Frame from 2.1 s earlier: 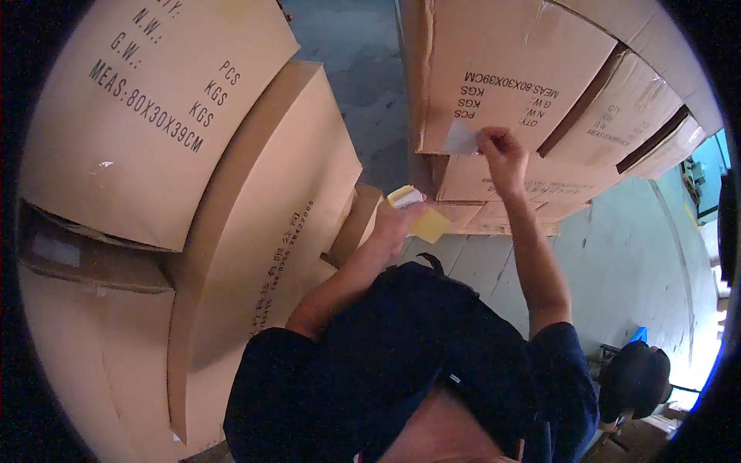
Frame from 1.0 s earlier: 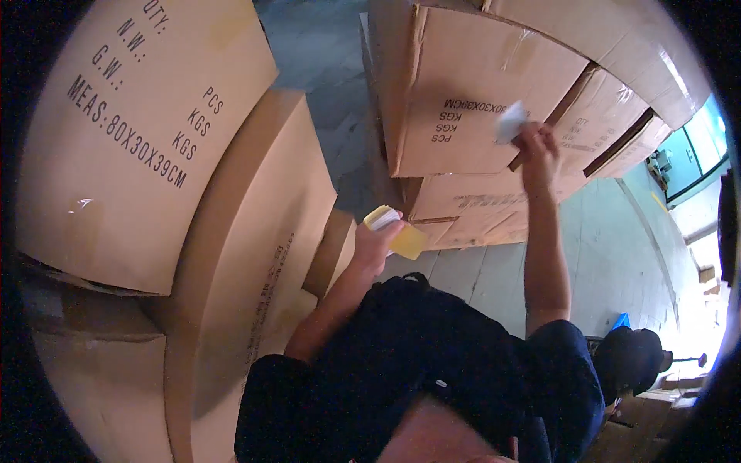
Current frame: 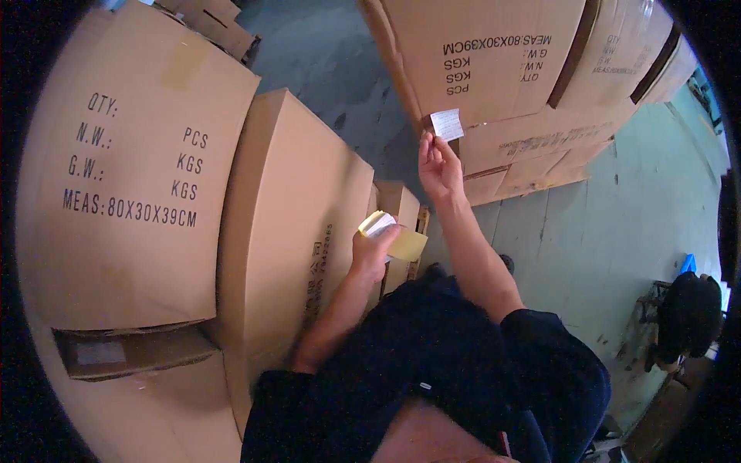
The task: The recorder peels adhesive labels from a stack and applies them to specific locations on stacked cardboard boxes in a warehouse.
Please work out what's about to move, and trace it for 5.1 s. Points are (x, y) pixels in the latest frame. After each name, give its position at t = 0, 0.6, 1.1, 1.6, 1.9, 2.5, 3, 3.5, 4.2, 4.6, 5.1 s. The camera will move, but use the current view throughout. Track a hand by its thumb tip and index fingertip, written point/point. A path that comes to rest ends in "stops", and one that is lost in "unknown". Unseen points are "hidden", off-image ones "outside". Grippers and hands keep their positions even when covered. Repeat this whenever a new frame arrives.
stack of white labels with yellow backing: (382, 228) (376, 233) (394, 229) (415, 211) (463, 205) (503, 205) (502, 221) (496, 228) (502, 274) (507, 242) (513, 228)
left hand: (397, 228)/(393, 218) (393, 234)/(390, 224) (410, 228)/(405, 220) (431, 204)/(425, 198) (480, 202)/(472, 195) (521, 200)/(510, 185) (499, 218)/(509, 194) (504, 228)/(513, 219) (518, 279)/(525, 267) (521, 243)/(525, 234) (529, 230)/(527, 220)
right hand: (439, 140)/(434, 135) (440, 127)/(432, 130) (432, 128)/(427, 130) (467, 156)/(460, 154) (503, 213)/(497, 204) (532, 200)/(524, 193) (520, 228)/(509, 216) (511, 243)/(506, 233) (507, 262)/(496, 248) (548, 221)/(543, 206) (538, 233)/(535, 216)

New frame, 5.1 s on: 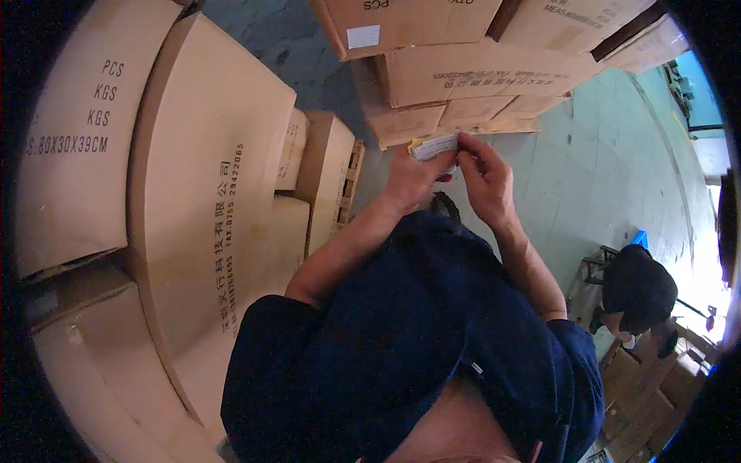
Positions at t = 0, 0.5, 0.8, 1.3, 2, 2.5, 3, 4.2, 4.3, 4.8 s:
stack of white labels with yellow backing: (435, 147) (429, 144) (431, 147) (430, 150) (426, 152) (423, 151) (424, 152) (420, 153) (419, 154) (422, 176)
left hand: (453, 150)/(452, 141) (448, 142)/(449, 140) (449, 146)/(448, 144) (447, 147)/(445, 141) (439, 150)/(439, 143) (436, 146)/(435, 136) (437, 148)/(435, 138) (434, 152)/(432, 141) (436, 157)/(436, 146) (418, 148)/(434, 149)
right hand: (464, 155)/(461, 136) (457, 152)/(455, 135) (460, 152)/(457, 137) (455, 158)/(453, 140) (454, 157)/(452, 139) (452, 157)/(448, 139) (451, 157)/(448, 139) (446, 159)/(445, 144) (446, 160)/(445, 147) (436, 171)/(437, 160)

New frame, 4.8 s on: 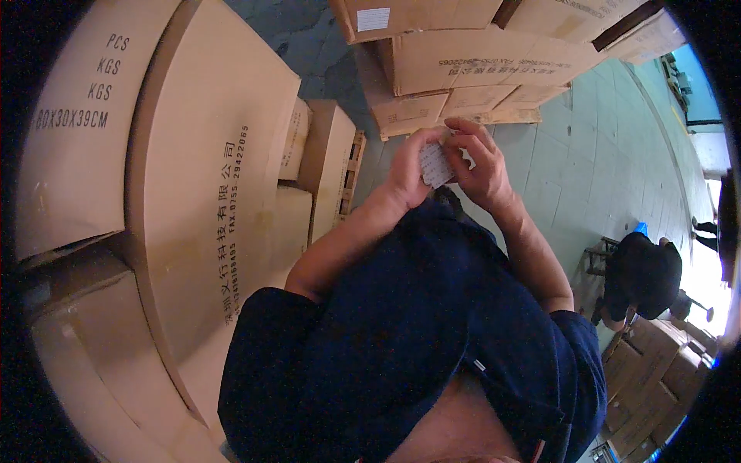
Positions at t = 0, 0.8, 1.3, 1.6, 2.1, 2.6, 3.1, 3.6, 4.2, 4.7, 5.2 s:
stack of white labels with yellow backing: (435, 156) (443, 156) (457, 114) (504, 96) (508, 84) (498, 82) (506, 82) (517, 89) (513, 77) (477, 84) (497, 94)
white adhesive label: (435, 166) (453, 195) (600, 66) hidden hidden hidden hidden hidden hidden hidden hidden
left hand: (431, 128)/(446, 130) (455, 185)/(464, 170) (468, 117)/(466, 109) (517, 101)/(511, 91) (520, 91)/(519, 86) (508, 87)/(505, 80) (516, 86)/(514, 78) (530, 94)/(524, 86) (527, 85)/(520, 78) (493, 91)/(494, 82) (519, 99)/(515, 81)
right hand: (450, 151)/(450, 139) (470, 186)/(465, 177) (608, 68)/(608, 65) unknown

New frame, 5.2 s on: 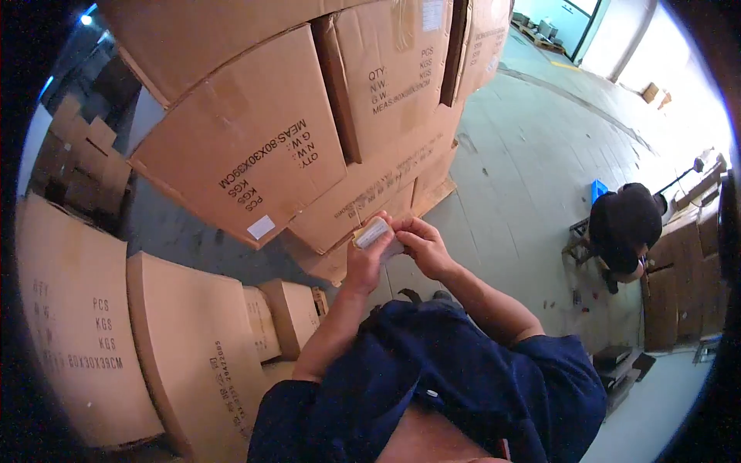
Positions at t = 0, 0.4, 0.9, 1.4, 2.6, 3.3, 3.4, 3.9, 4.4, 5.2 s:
stack of white labels with yellow backing: (374, 236) (420, 212) (439, 221) (442, 237) (437, 227) (433, 226) stops
left hand: (389, 232)/(382, 214) (419, 210)/(408, 191) (443, 211)/(449, 205) (451, 231)/(451, 218) (451, 223)/(448, 221) (443, 220)/(438, 214) stops
right hand: (398, 234)/(394, 230) (434, 218)/(428, 206) (461, 220)/(454, 207) (454, 223)/(438, 214) (460, 227)/(454, 213) (455, 230)/(449, 214) (452, 232)/(445, 215) (452, 224)/(444, 208) (452, 223)/(444, 210) (452, 229)/(444, 214)

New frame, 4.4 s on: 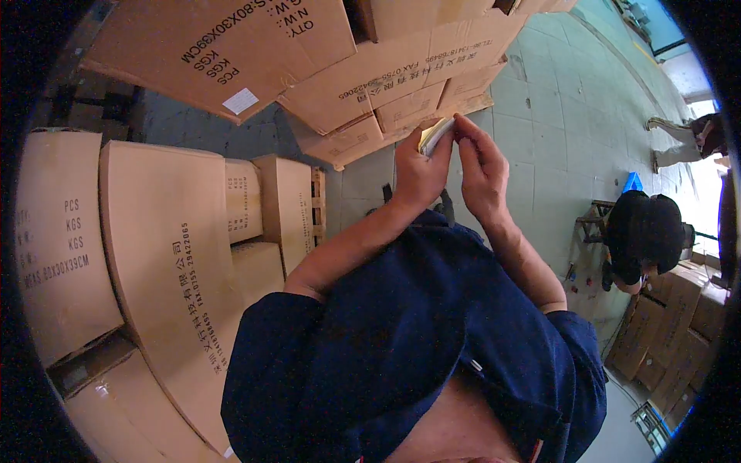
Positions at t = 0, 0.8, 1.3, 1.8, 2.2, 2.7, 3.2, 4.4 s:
stack of white labels with yellow backing: (435, 137) (436, 138) (436, 142) (438, 143) (438, 143) (437, 143) (439, 149) (414, 156)
white adhesive label: hidden hidden hidden hidden hidden hidden (446, 163) (422, 185)
right hand: (466, 140)/(461, 121) (463, 148)/(459, 127) (458, 157)/(458, 128) (458, 156)/(460, 131) (458, 157)/(461, 131) (459, 155)/(460, 131) (460, 146)/(463, 136) (441, 180)/(433, 169)

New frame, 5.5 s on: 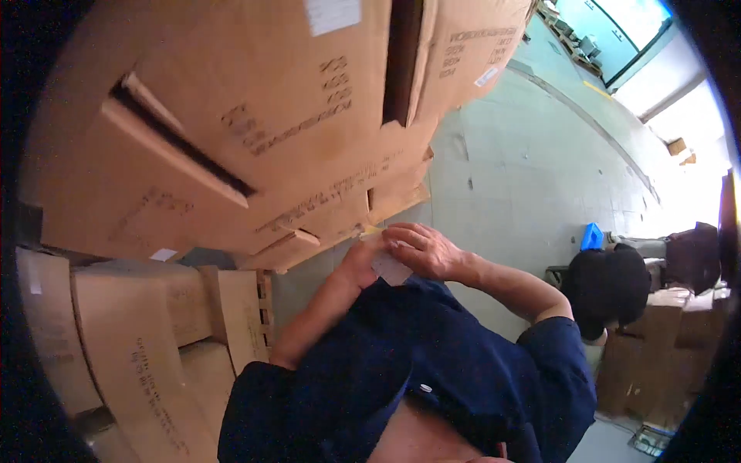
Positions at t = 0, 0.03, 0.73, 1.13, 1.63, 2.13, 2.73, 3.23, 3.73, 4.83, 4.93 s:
stack of white labels with yellow backing: (372, 235) (376, 231) (403, 176) (396, 176) (373, 186) (334, 202) (340, 202) (342, 201) (345, 207) (376, 201) (375, 204)
white adhesive label: (391, 267) (397, 264) (469, 162) (462, 131) (450, 119) (441, 105) (436, 105) (431, 105) (428, 108) stops
left hand: (388, 251)/(394, 240) (396, 251)/(399, 238) (412, 175)/(413, 168) (408, 177)/(407, 170) (384, 185)/(384, 178) (345, 202)/(345, 192) (350, 200)/(352, 194) (352, 200)/(353, 193) (354, 205)/(356, 199) (388, 202)/(387, 195) (387, 203)/(385, 196)
right hand: (401, 256)/(398, 250) (408, 250)/(405, 244) (486, 151)/(489, 147) (477, 125)/(476, 121) (453, 133)/(450, 131) (439, 119)/(434, 117) (433, 116)/(429, 114) (433, 119)/(423, 122) (456, 98)/(442, 96) (410, 133)/(400, 135) (423, 122)/(411, 124)

